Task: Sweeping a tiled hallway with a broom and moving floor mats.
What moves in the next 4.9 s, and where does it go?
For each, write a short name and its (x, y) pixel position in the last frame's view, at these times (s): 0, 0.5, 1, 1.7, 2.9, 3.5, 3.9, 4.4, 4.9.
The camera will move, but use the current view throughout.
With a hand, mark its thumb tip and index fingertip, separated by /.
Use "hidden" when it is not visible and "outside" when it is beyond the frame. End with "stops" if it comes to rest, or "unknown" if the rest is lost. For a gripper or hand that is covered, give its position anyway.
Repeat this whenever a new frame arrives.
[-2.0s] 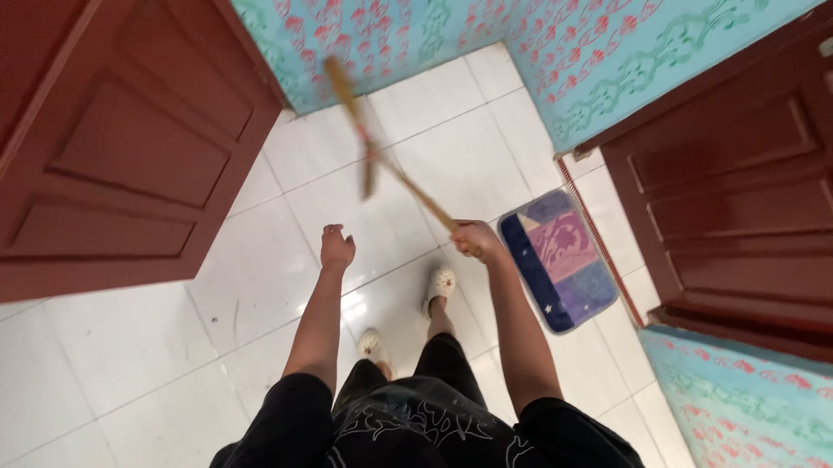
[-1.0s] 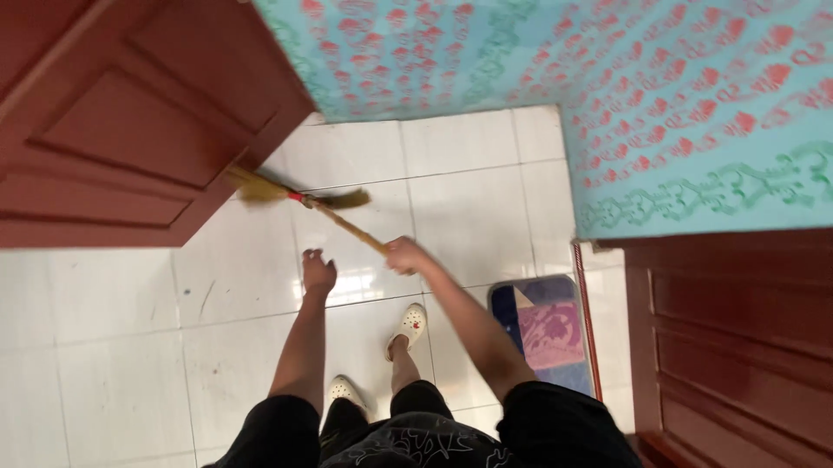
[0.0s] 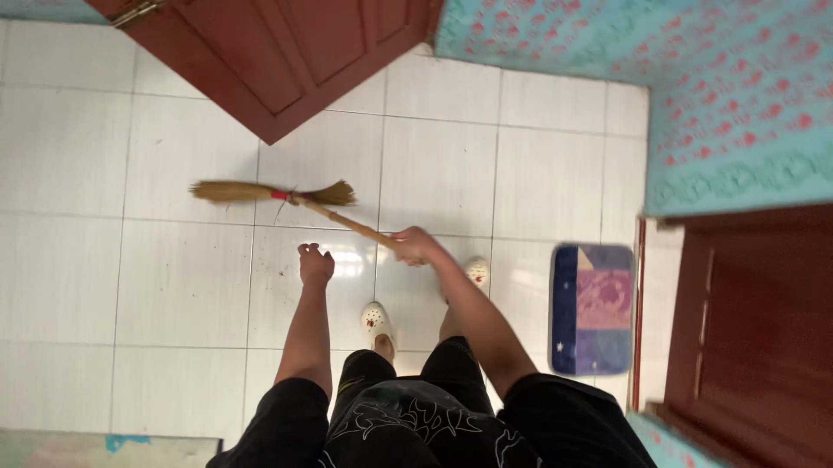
straw broom with wooden handle: (325, 213) (479, 219) (307, 258) (418, 279) (281, 250) (58, 195) outside outside outside
left hand: (329, 251)/(317, 244) (338, 277)/(329, 266) (317, 311)/(306, 296) (252, 381)/(241, 372) (181, 311)/(169, 306) (14, 247)/outside outside outside outside
right hand: (396, 260)/(388, 240) (456, 267)/(457, 268) (362, 312)/(358, 298) (381, 334)/(385, 333) (272, 289)/(275, 290) (31, 200)/(37, 201) outside outside outside

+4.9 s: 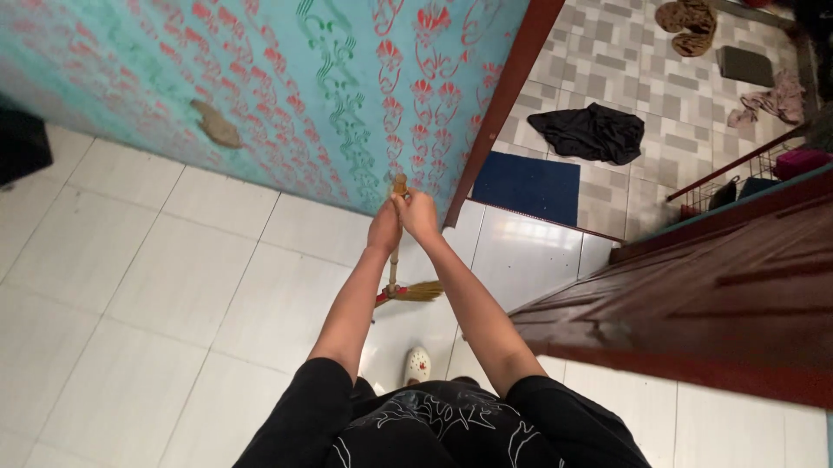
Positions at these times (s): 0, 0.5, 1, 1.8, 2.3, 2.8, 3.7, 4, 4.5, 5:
straw broom with wooden handle: (394, 257) (401, 236) (412, 227) (383, 214) stops
red-brown paneled wooden door: (696, 299) (696, 299) (696, 299) (696, 299) (699, 356) (744, 435) (786, 440) (813, 446) (831, 409) (816, 370)
left hand: (401, 207)/(402, 200) (409, 171)/(409, 175) (412, 177)/(413, 159) (540, 252)/(552, 230) (687, 403)/(730, 376) outside outside outside outside outside
right hand: (392, 195)/(402, 196) (402, 160)/(413, 167) (415, 162)/(425, 162) (576, 265)/(611, 261) (695, 391)/(745, 444) outside outside outside outside outside

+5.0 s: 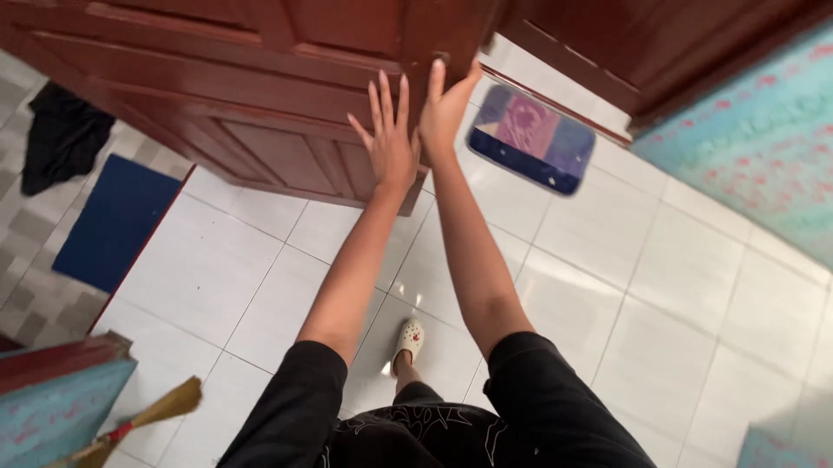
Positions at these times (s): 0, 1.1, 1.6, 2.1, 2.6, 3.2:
straw broom with wooden handle: (111, 438) (111, 438) (111, 438) (111, 438) (111, 438) (85, 424)
red-brown paneled wooden door: (273, 78) (293, 126) stops
left hand: (414, 130)/(399, 80) (223, 299)/(187, 295) outside outside outside outside
right hand: (439, 63)/(471, 51) (265, 264)/(284, 244) (140, 458)/(157, 421) outside outside outside

